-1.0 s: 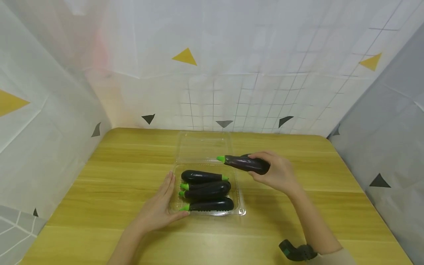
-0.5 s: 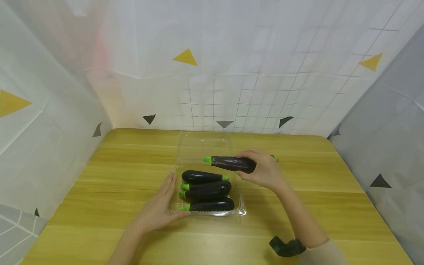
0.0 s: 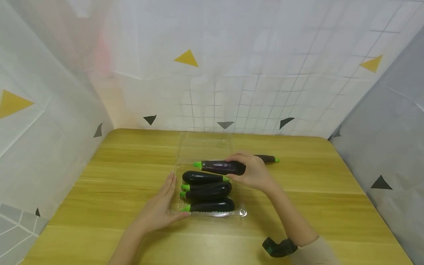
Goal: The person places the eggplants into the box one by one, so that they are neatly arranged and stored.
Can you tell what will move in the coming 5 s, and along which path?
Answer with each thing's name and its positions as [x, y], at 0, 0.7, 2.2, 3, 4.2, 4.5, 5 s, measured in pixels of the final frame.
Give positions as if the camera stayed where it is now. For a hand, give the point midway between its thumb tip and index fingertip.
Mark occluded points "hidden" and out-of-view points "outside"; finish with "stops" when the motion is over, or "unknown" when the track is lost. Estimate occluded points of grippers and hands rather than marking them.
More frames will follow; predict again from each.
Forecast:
dark purple eggplant with green stem: [221, 167] [212, 170] [210, 174] stops
right hand: [231, 169] [222, 172] [229, 169] [250, 163] [266, 158] [265, 158] [262, 158]

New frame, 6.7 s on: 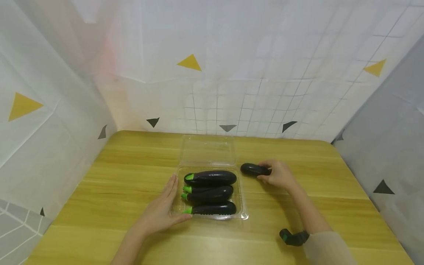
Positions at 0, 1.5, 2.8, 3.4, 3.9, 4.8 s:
dark purple eggplant with green stem: [259, 171] [253, 160] [231, 173] [212, 189] [207, 197] [206, 203]
right hand: [263, 172] [256, 162] [234, 175] [214, 191] [208, 198] [205, 205]

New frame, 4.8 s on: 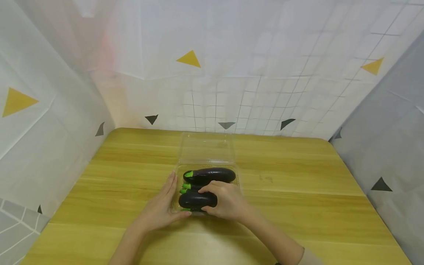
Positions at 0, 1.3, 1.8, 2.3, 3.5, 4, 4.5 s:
right hand: [205, 202] [211, 202] [219, 198] [229, 188] [236, 167] [240, 163] [240, 159]

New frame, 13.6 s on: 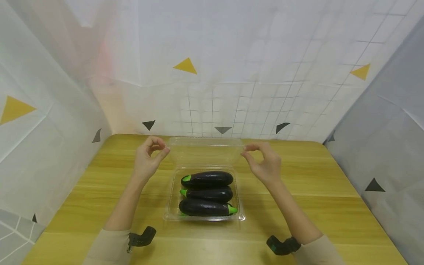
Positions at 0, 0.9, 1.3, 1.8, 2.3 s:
clear plastic hinged box lid: [205, 151] [205, 169] [206, 182] [206, 189] [204, 191]
left hand: [171, 147] [169, 179] [169, 208] [171, 222] [172, 217]
right hand: [249, 151] [251, 179] [250, 204] [247, 220] [245, 220]

